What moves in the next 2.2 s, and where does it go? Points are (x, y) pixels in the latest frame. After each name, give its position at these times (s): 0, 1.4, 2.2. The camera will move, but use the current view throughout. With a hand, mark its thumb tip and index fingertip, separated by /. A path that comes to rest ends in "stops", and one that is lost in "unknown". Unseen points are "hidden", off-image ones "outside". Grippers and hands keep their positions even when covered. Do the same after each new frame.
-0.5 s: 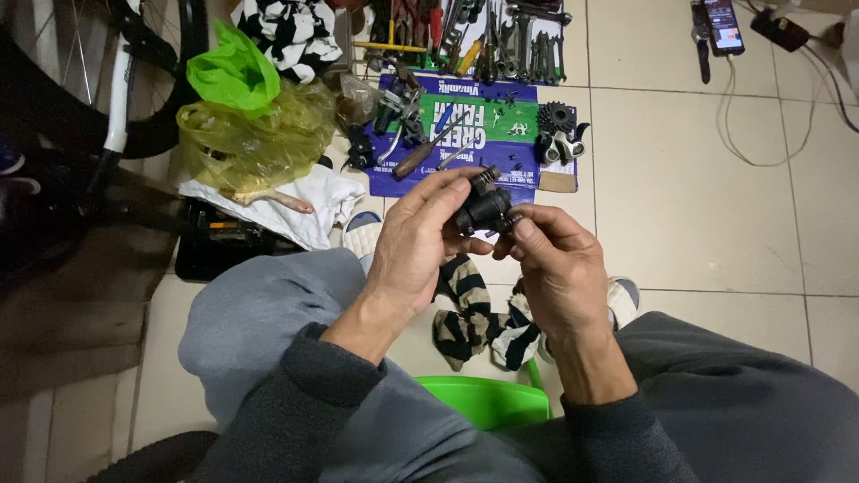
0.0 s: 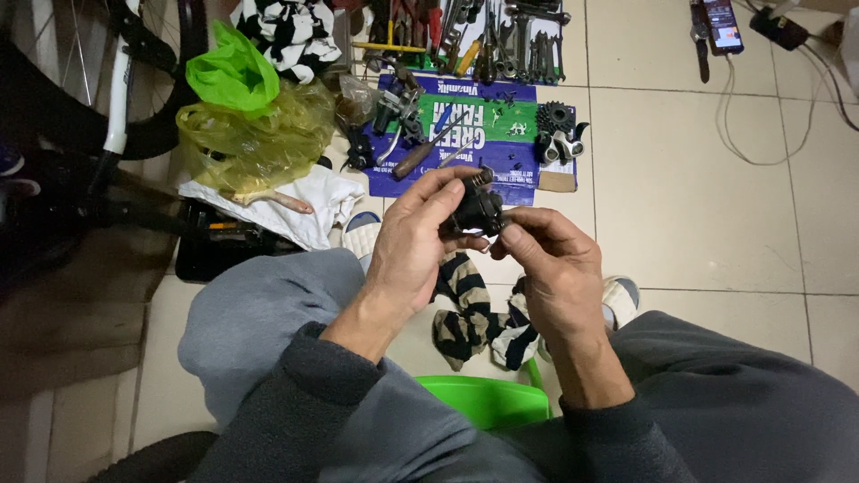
black bicycle brake caliper: (475, 208) (493, 227) (483, 252)
left hand: (458, 187)/(472, 174) (477, 181)/(493, 210) (491, 200)/(483, 229)
right hand: (507, 228)/(506, 214) (492, 262)/(525, 193) (475, 277)/(504, 221)

